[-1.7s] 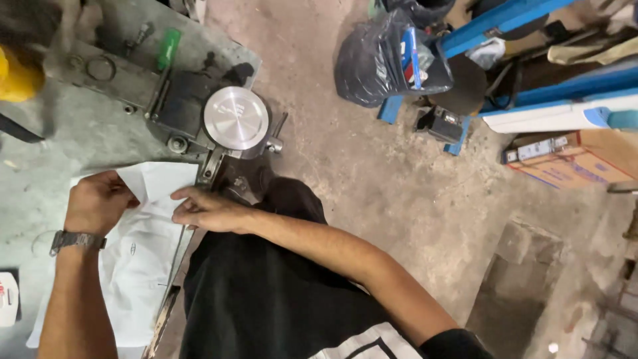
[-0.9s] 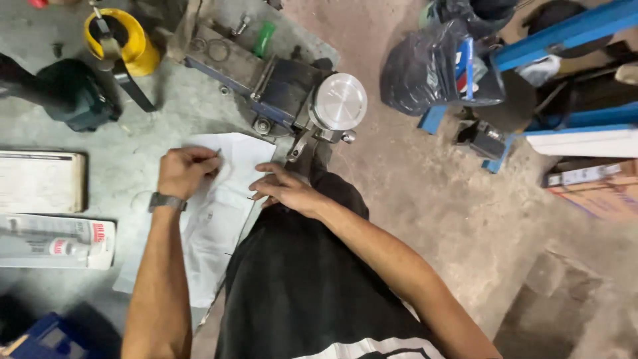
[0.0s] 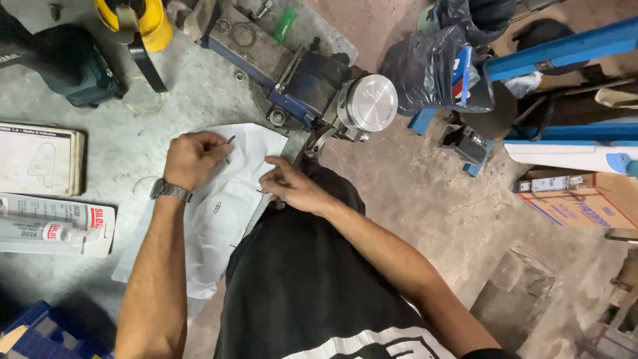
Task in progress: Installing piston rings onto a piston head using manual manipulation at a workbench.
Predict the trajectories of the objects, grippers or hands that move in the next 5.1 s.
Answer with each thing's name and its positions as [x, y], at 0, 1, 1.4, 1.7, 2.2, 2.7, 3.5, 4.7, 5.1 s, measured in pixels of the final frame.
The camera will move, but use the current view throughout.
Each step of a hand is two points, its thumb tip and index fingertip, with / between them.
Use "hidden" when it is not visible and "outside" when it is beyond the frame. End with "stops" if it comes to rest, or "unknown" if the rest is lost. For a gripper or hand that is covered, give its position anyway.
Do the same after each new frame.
white paper ring sleeve: [207, 211] [219, 212] [209, 216] [191, 227] stops
left hand: [228, 147]/[226, 148] [222, 154]/[222, 147] [218, 149]/[219, 142] [215, 158]/[214, 148] [260, 245]/[257, 240] [239, 247]/[236, 248] [156, 134]/[166, 159] [157, 120]/[166, 145] [141, 151]/[161, 176]
right hand: [264, 185]/[266, 161] [263, 193]/[264, 164] [268, 193]/[269, 164] [267, 197]/[267, 169] [263, 194]/[259, 172] stops

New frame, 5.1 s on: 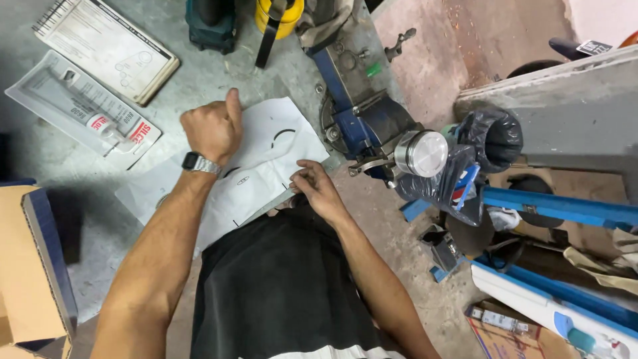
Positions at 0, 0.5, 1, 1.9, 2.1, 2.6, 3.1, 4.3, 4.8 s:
left hand: [235, 93]/[228, 123] [323, 192]/[306, 199] [285, 201]/[266, 196] [160, 174]/[253, 152] [153, 178]/[239, 149] [87, 204]/[93, 187] [279, 135]/[279, 134] [278, 137]/[278, 136] [282, 140]/[282, 136]
right hand: [296, 178]/[299, 163] [303, 171]/[298, 166] [300, 177]/[300, 161] [301, 175]/[300, 159] [301, 175]/[301, 160] [313, 176]/[312, 165] [295, 170]/[298, 162] [299, 165]/[300, 159] [301, 160]/[303, 159]

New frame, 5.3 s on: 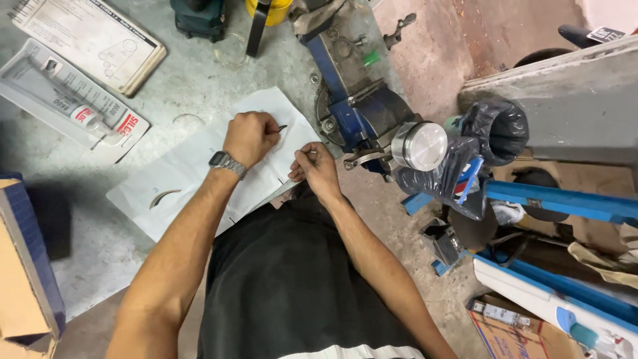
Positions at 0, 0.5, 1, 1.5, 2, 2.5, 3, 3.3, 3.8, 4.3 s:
dark piston ring: [281, 129] [284, 129] [278, 127] [280, 125] [276, 127] [273, 130] [275, 120] [246, 106] [332, 184] [374, 212]
white paper ring sleeve: [217, 170] [219, 177] [215, 176] [230, 166] [232, 171] [226, 168] [222, 159] [222, 151] [229, 143] [229, 143]
left hand: [275, 136]/[275, 129] [275, 132]/[279, 130] [270, 135]/[275, 125] [268, 129]/[269, 124] [267, 127]/[262, 119] [270, 133]/[273, 123] [259, 121]/[263, 108] [243, 119]/[236, 114] [308, 175]/[310, 184] [354, 211]/[357, 192]
right hand: [297, 152]/[302, 150] [299, 153]/[304, 152] [296, 151]/[300, 150] [287, 138]/[286, 132] [286, 121]/[284, 124] [288, 125]/[286, 121] [288, 128]/[292, 113] [290, 139]/[291, 130] [347, 180]/[328, 168] [396, 205]/[377, 189]

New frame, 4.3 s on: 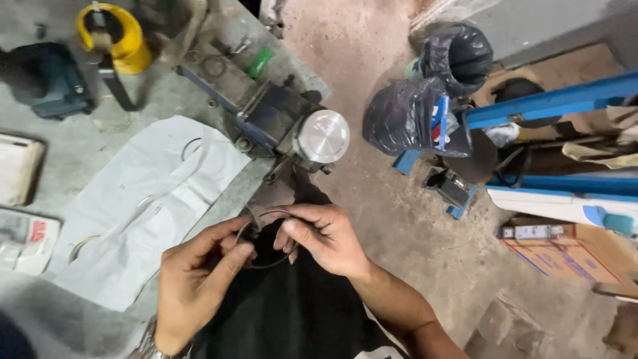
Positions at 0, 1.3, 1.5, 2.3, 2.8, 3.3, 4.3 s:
dark piston ring: [265, 240] [330, 72] [330, 74] [352, 86] [347, 130] [345, 127] [344, 109]
metal vise handle: [326, 169] [326, 169] [326, 169] [326, 169] [326, 169] [326, 169] [330, 155]
left hand: [245, 247]/[248, 224] [313, 96]/[298, 84] [311, 99]/[297, 85] [317, 92]/[313, 79] [333, 146]/[327, 139] [323, 127]/[317, 123] [316, 97]/[299, 81]
right hand: [290, 222]/[271, 210] [356, 71]/[338, 44] [355, 72]/[337, 45] [371, 96]/[362, 65] [366, 144]/[374, 140] [369, 144]/[374, 119] [363, 162]/[356, 135]

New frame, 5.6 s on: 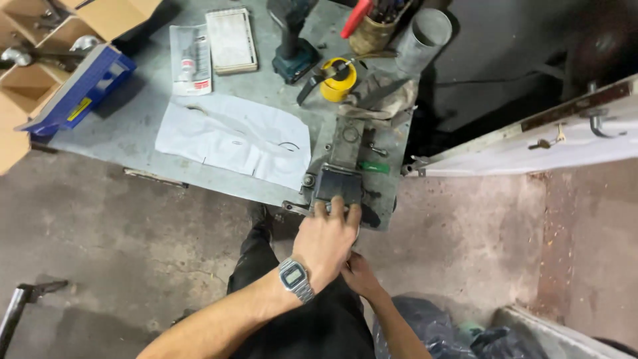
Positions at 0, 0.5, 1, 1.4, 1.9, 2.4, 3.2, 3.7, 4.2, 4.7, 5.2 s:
first piston with connecting rod: [344, 237] [303, 219] [150, 217] outside outside [25, 83] [6, 76] [37, 82] stops
second piston with connecting rod: [16, 57] [16, 57] [16, 57] [16, 57] [16, 57] [7, 52] outside [32, 140] [278, 252] [350, 235] [353, 236]
dark piston ring: hidden hidden [126, 209] outside hidden hidden hidden hidden hidden hidden hidden
metal vise handle: hidden [332, 259] [332, 259] [332, 259] [332, 259] [332, 259] [332, 259] [332, 259] [332, 259] [313, 254] [288, 248]
left hand: [341, 228]/[349, 210] [295, 228]/[302, 201] [72, 225]/[78, 174] outside outside outside/[1, 64] outside [39, 147]/[68, 157] [245, 247]/[257, 240] [314, 225]/[310, 210] [319, 225]/[313, 209]
right hand: [337, 259]/[340, 264] [286, 273]/[296, 275] [159, 237]/[166, 213] outside outside outside outside outside/[65, 122] [250, 237]/[304, 248] [323, 233]/[381, 244] [267, 268]/[276, 252]

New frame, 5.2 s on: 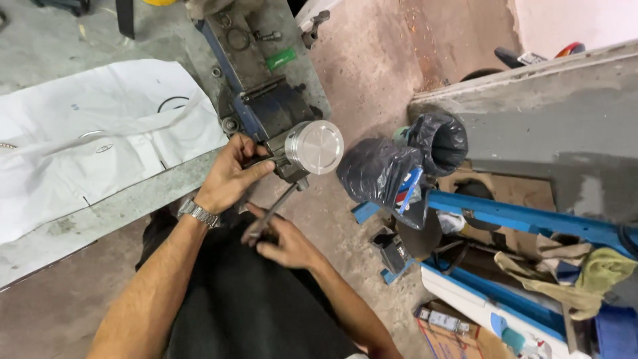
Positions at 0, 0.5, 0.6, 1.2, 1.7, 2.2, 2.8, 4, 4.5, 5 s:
wavy oil expander ring: [8, 146] [8, 146] [8, 146] outside outside [194, 208] [294, 146] [309, 148] [302, 148] [308, 144]
metal vise handle: [273, 211] [306, 182] [301, 178] [222, 183] stops
left hand: [272, 163]/[250, 152] [270, 161]/[255, 152] [263, 161]/[249, 152] outside outside [127, 202]/[134, 198] [273, 133]/[276, 124] [283, 165]/[272, 122] [277, 163]/[268, 116] [283, 164]/[291, 109]
right hand: [258, 238]/[252, 218] [295, 184]/[305, 167] [297, 176]/[307, 159] [164, 217]/[165, 196] outside [229, 191]/[215, 174] [296, 126]/[299, 106] [343, 139]/[336, 132] [307, 181]/[341, 124] [302, 177]/[330, 123]

